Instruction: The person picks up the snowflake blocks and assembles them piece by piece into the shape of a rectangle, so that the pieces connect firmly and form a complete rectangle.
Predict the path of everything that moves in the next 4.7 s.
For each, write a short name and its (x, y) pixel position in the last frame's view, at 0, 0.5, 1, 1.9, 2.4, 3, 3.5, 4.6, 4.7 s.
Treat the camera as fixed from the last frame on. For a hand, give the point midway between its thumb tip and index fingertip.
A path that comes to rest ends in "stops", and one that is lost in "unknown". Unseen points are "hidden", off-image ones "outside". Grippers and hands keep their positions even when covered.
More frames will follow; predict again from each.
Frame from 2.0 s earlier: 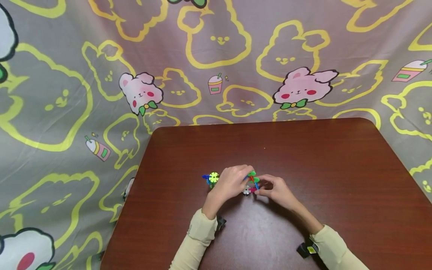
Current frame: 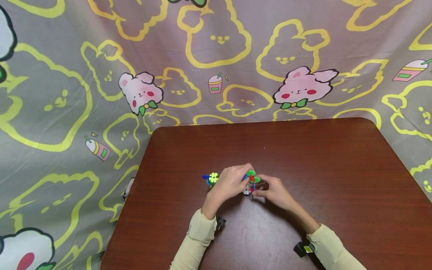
light blue snowflake block: (254, 187) (254, 186) (254, 186) (253, 188) (259, 182) (265, 180) stops
right hand: (251, 189) (251, 188) (251, 187) (251, 188) (254, 183) (256, 181) stops

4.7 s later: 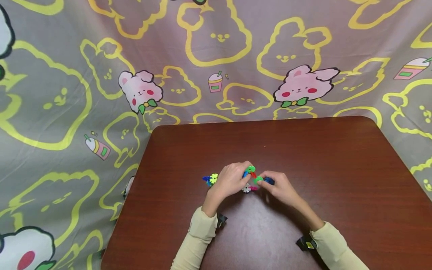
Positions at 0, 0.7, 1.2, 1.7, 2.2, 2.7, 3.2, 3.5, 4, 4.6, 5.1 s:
light blue snowflake block: (268, 180) (268, 179) (266, 180) (266, 177) (260, 181) (257, 181) (256, 181) (255, 182) (256, 182) (254, 182) (252, 181)
right hand: (257, 183) (256, 181) (255, 181) (261, 172) (259, 178) (257, 178) (256, 179) (255, 181) (255, 180) (253, 177) (252, 188)

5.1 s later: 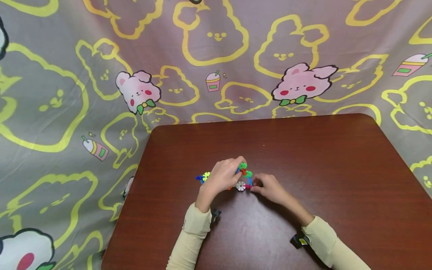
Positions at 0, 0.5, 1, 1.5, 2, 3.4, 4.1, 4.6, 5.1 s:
left hand: (243, 170) (241, 172) (240, 172) (241, 172) (240, 173) (242, 170) (236, 172) (195, 162) (207, 178)
right hand: (251, 187) (248, 188) (248, 188) (247, 188) (247, 187) (248, 186) (244, 179) (244, 179) (248, 178)

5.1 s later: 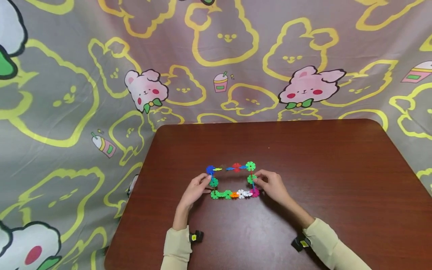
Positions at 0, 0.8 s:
multicolored snowflake block frame: (233, 181) (246, 177)
light blue snowflake block: (254, 187) (265, 182)
left hand: (212, 179) (225, 173)
right hand: (253, 180) (265, 176)

